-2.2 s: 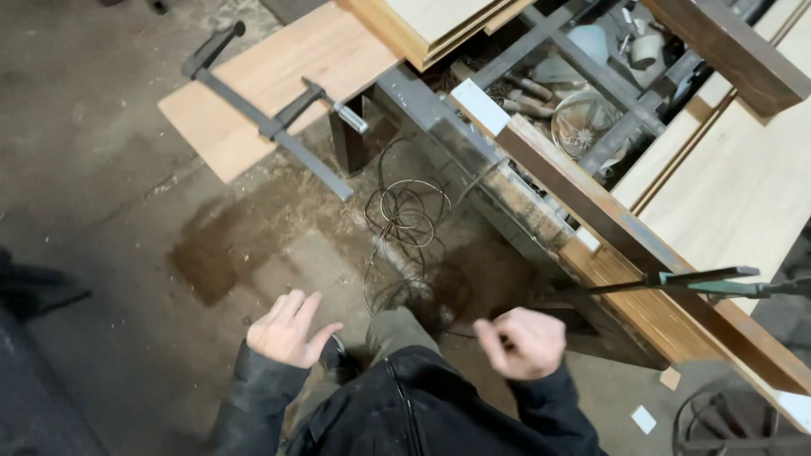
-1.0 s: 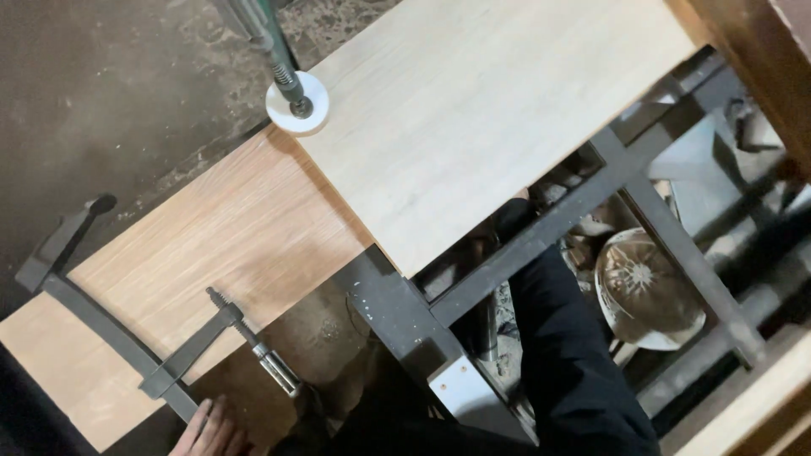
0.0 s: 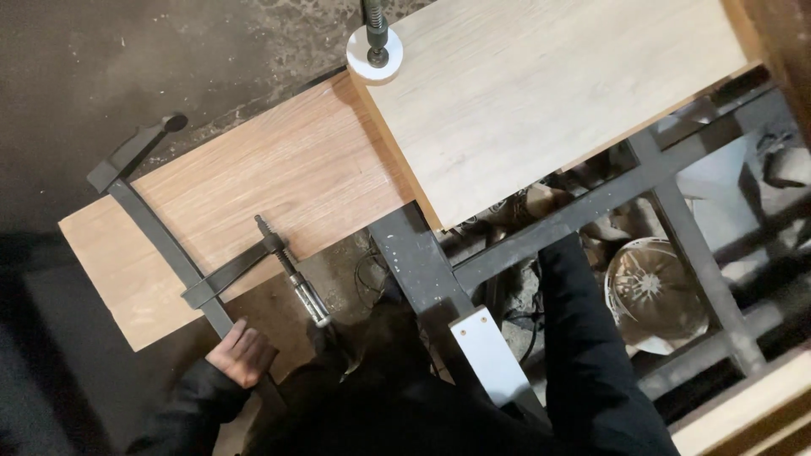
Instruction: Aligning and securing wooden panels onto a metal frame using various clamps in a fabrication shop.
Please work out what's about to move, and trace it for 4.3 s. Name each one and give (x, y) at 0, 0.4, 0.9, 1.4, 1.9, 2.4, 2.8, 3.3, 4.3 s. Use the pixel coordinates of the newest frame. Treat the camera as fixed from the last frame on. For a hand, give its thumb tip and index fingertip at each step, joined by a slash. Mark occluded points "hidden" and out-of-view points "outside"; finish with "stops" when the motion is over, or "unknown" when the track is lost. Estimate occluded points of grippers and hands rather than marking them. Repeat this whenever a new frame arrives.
dark steel F-clamp with silver handle: (185, 269) (169, 284) (11, 422) outside outside outside outside outside (277, 440)
small notched wooden block: hidden (652, 230) (469, 184) (454, 181) (450, 215) stops
left hand: (259, 358)/(271, 343) (281, 348)/(265, 351) (170, 418)/(138, 425) outside outside outside outside outside (277, 447)/(284, 371)
right hand: (541, 199)/(559, 186) (668, 227)/(689, 214) (482, 172)/(490, 152) (463, 173)/(482, 152) (523, 333)/(559, 286) (281, 424)/(282, 380) (293, 409)/(285, 372) (274, 435)/(267, 400) outside

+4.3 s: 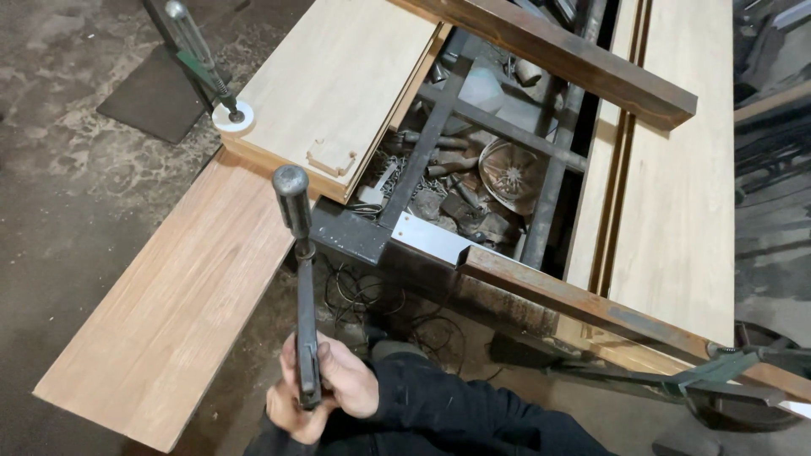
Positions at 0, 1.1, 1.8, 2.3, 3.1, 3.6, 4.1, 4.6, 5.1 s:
dark steel F-clamp with silver handle: (305, 310) outside outside hidden outside outside outside hidden hidden
left hand: (328, 394)/(298, 346) outside outside unknown
right hand: (327, 344)/(287, 362) outside outside outside outside outside outside outside outside

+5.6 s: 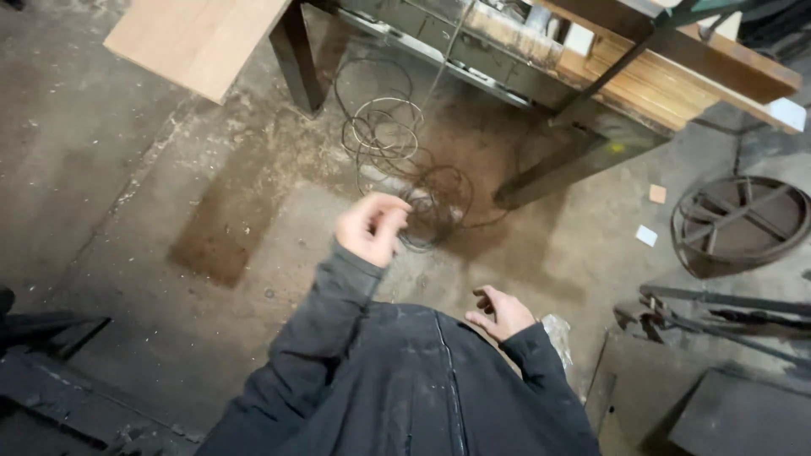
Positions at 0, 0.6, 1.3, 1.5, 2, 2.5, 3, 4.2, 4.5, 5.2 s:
left hand: (398, 211)/(402, 208) (555, 137)/(554, 139) (807, 129)/(809, 131) outside outside outside outside outside outside outside
right hand: (466, 315)/(474, 292) (547, 242)/(554, 228) (647, 229)/(645, 221) (717, 225)/(713, 216) (801, 168)/(791, 153) outside outside outside outside outside

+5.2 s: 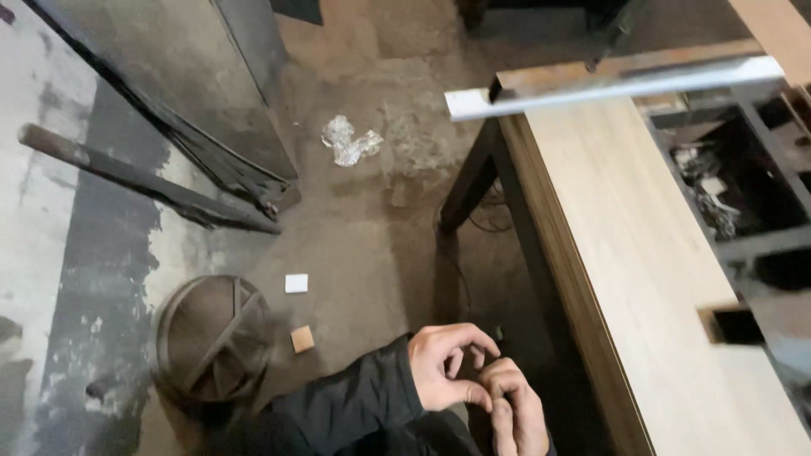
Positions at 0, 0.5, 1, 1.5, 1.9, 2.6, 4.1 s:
left hand: (492, 404)/(490, 357) outside outside outside outside outside outside
right hand: (498, 403)/(493, 404) (496, 140)/(494, 147) unknown

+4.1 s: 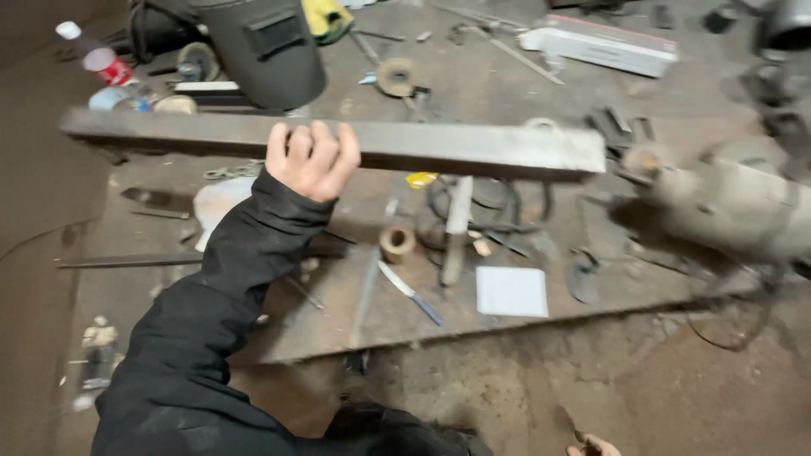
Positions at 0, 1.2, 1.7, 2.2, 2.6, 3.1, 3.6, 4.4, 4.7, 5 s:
dark gray square steel tube: (336, 142) outside outside outside outside outside outside outside outside outside
left hand: (328, 146)/(337, 124) outside outside outside outside outside outside outside outside outside
right hand: (581, 445)/(591, 437) outside outside outside outside outside outside outside outside outside

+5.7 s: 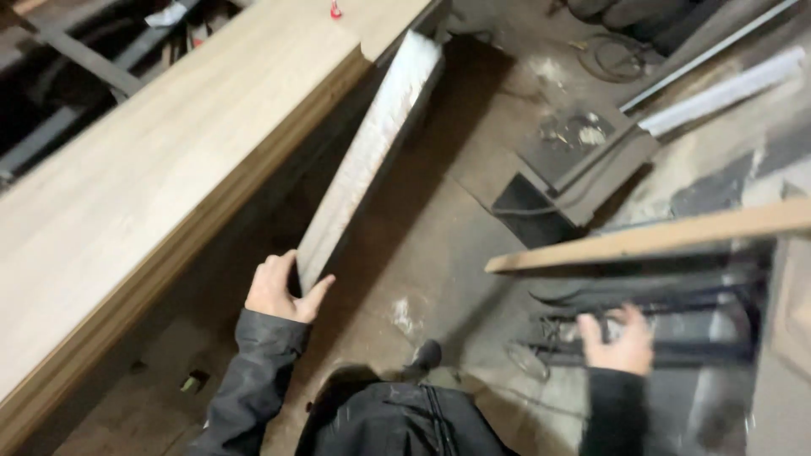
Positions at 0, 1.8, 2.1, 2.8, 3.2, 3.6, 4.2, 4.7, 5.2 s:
dark gray square steel tube: (323, 241) hidden outside hidden hidden hidden hidden hidden hidden
long narrow wooden plank: (665, 236) (700, 182) (659, 222) (532, 346) outside outside outside outside outside
right hand: (579, 318)/(623, 303) (692, 249)/(708, 240) unknown

